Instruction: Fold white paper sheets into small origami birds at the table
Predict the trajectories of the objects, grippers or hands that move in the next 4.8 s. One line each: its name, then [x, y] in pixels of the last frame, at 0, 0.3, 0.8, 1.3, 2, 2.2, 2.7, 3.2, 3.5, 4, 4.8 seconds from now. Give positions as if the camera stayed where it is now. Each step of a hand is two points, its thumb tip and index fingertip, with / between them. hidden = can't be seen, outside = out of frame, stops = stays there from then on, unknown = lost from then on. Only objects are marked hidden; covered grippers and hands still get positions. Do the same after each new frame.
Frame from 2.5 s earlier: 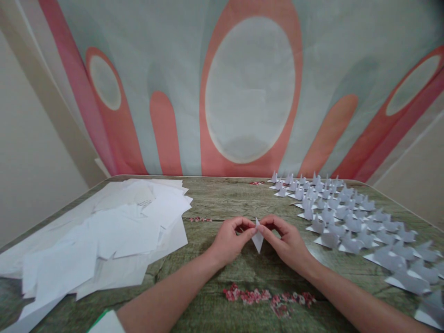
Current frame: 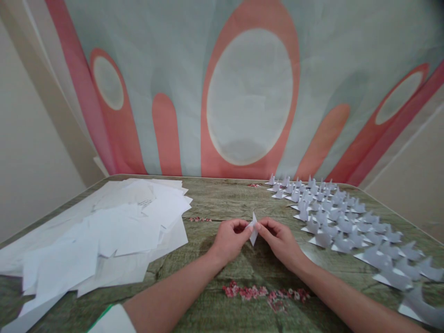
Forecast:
left hand: [255, 228]/[255, 232] [256, 228]/[256, 231] [250, 222]/[251, 226] [247, 219]/[247, 223] [250, 223]/[251, 226] [252, 222]/[255, 228] [254, 225]/[251, 223] [257, 226]/[253, 222] [258, 227]/[249, 218] [266, 247]/[260, 218] [258, 232]/[256, 226]
right hand: [258, 226]/[254, 230] [259, 226]/[260, 234] [253, 233]/[256, 241] [252, 235]/[254, 241] [252, 232]/[254, 237] [257, 227]/[259, 234] [261, 221]/[260, 228] [259, 224]/[256, 230] [261, 221]/[258, 232] [263, 220]/[264, 227] [259, 223]/[258, 231]

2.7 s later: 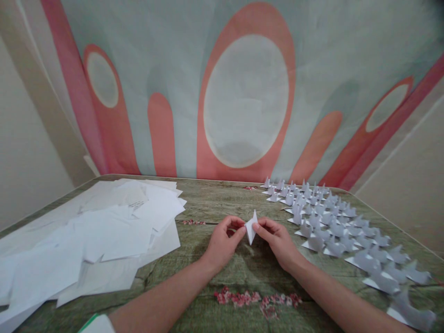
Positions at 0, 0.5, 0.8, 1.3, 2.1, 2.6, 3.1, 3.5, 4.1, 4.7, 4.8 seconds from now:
left hand: [247, 228]/[245, 226] [251, 229]/[247, 225] [251, 230]/[243, 221] [259, 250]/[253, 221] [252, 235]/[249, 229] [249, 231]/[249, 233] [247, 227]/[244, 229] [247, 228]/[242, 225] [246, 225]/[244, 226] stops
right hand: [255, 224]/[254, 231] [252, 227]/[250, 233] [254, 224]/[252, 236] [257, 223]/[258, 230] [253, 226]/[252, 234] [254, 222]/[254, 235] [250, 230]/[248, 234] [249, 229]/[248, 235] [247, 234]/[244, 228] [246, 234]/[251, 242] [245, 235]/[249, 243]

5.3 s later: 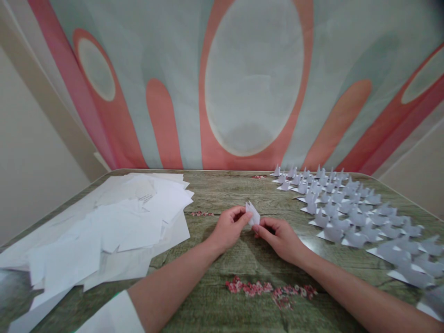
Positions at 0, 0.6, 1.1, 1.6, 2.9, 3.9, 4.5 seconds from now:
partly folded white paper bird: [253, 216] [251, 217] [252, 220] [255, 222] [257, 223] [257, 227] [256, 222]
left hand: [253, 214]/[255, 217] [253, 214]/[254, 216] [254, 215]/[255, 217] [257, 219]/[257, 221] [259, 222]/[256, 215] [256, 221]/[257, 224] [255, 218]/[254, 220]
right hand: [255, 227]/[258, 238] [253, 230]/[257, 241] [261, 221]/[257, 228] [261, 222]/[256, 227] [257, 225]/[255, 227] [257, 225]/[256, 228] [254, 230]/[257, 238]

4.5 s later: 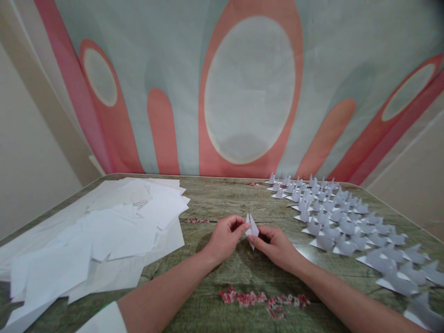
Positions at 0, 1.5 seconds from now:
right hand: [249, 238]/[252, 246] [256, 230]/[255, 237]

